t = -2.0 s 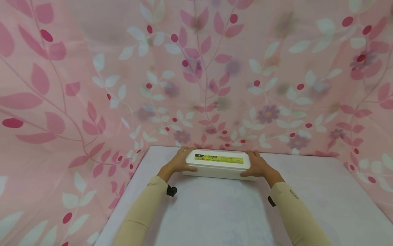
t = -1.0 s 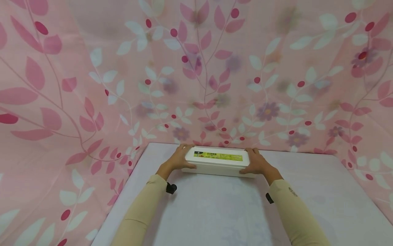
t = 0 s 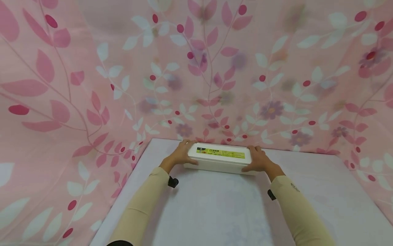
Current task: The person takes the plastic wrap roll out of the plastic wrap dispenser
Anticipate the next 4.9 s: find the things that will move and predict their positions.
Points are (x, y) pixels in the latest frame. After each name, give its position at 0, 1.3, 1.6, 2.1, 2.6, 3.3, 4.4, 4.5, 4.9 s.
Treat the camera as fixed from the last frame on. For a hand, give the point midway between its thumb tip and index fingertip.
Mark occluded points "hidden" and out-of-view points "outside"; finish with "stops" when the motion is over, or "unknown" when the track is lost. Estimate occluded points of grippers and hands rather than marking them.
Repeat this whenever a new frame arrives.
white dispenser lid with yellow-green label: (220, 153) (220, 153) (219, 153) (217, 157) (216, 160) (214, 163) (211, 175) (212, 176) (212, 181)
left hand: (197, 153) (194, 151) (193, 153) (191, 158) (190, 160) (186, 162) (183, 173) (183, 175) (183, 180)
right hand: (243, 159) (244, 159) (244, 160) (243, 165) (243, 167) (242, 170) (239, 182) (240, 182) (240, 187)

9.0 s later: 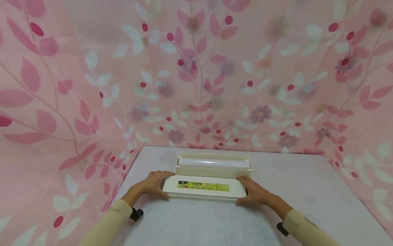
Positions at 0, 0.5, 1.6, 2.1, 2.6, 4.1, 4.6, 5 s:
left hand: (171, 188) (171, 188) (171, 188) (171, 188) (171, 187) (170, 187) (168, 175) (164, 167)
right hand: (235, 191) (234, 190) (235, 190) (235, 190) (235, 190) (236, 190) (247, 185) (253, 178)

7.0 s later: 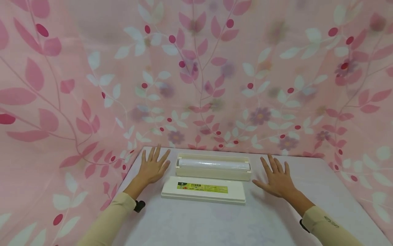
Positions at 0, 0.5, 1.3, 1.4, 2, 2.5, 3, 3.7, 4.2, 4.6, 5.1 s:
left hand: (168, 158) (164, 158) (164, 162) (164, 162) (164, 159) (165, 157) (169, 158) (174, 158) (179, 156) (181, 154) (185, 155)
right hand: (258, 171) (258, 171) (258, 171) (258, 171) (256, 170) (250, 168) (248, 169) (242, 169) (239, 167) (237, 165) (232, 163)

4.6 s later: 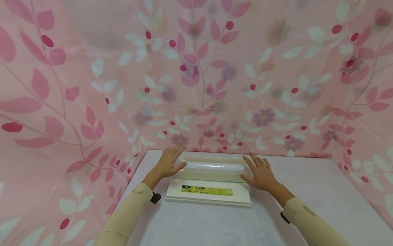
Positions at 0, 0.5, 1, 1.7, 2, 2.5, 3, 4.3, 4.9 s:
left hand: (184, 157) (188, 157) (192, 159) (192, 162) (192, 163) (192, 162) (192, 162) (188, 162) (187, 162)
right hand: (241, 167) (236, 164) (232, 163) (230, 166) stops

